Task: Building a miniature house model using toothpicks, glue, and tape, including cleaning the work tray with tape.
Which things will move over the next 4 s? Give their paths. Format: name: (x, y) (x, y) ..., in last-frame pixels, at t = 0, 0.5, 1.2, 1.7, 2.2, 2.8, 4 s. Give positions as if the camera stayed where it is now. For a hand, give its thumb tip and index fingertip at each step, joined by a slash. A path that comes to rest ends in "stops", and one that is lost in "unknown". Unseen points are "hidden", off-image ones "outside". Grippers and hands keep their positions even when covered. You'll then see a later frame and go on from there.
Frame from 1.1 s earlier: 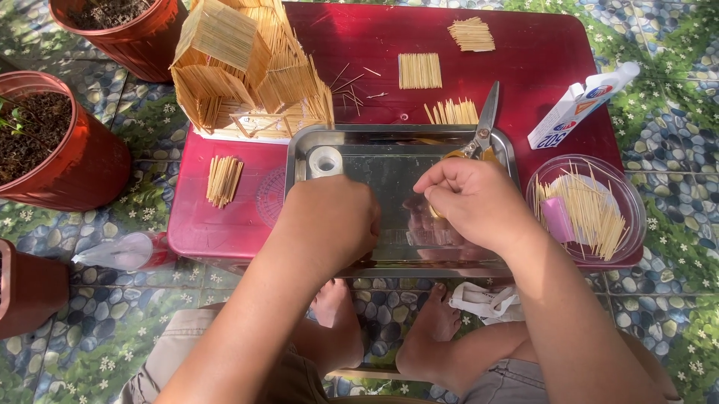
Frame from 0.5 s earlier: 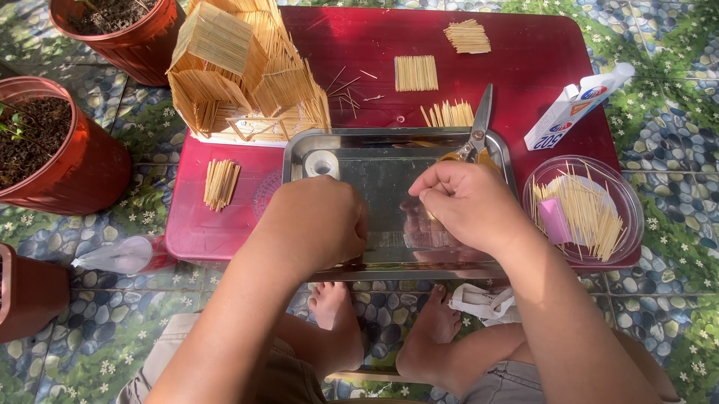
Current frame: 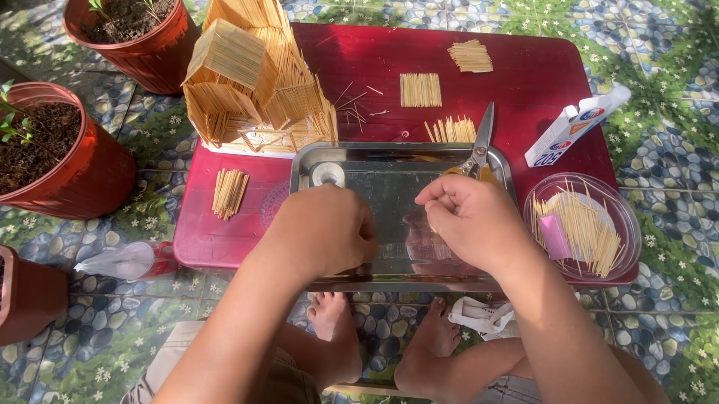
yellow-handled scissors: (477, 158) (473, 172) (498, 137) (633, 61) (596, 62) (550, 90) (544, 88)
roll of clear tape: (328, 175) (328, 175) (328, 175) (328, 175) (328, 175) (327, 178) (488, 140)
left hand: (360, 244)/(357, 237) (338, 177)/(347, 173) (319, 164)/(325, 162) (337, 178)/(329, 170) (342, 177)/(343, 174) (334, 190)/(318, 179) (291, 168)/(286, 158)
right hand: (438, 210)/(423, 207) (450, 213)/(477, 228) (485, 185)/(496, 203) (600, 133)/(618, 118) (610, 91)/(626, 101) (587, 109)/(594, 106) (480, 169)/(491, 162)

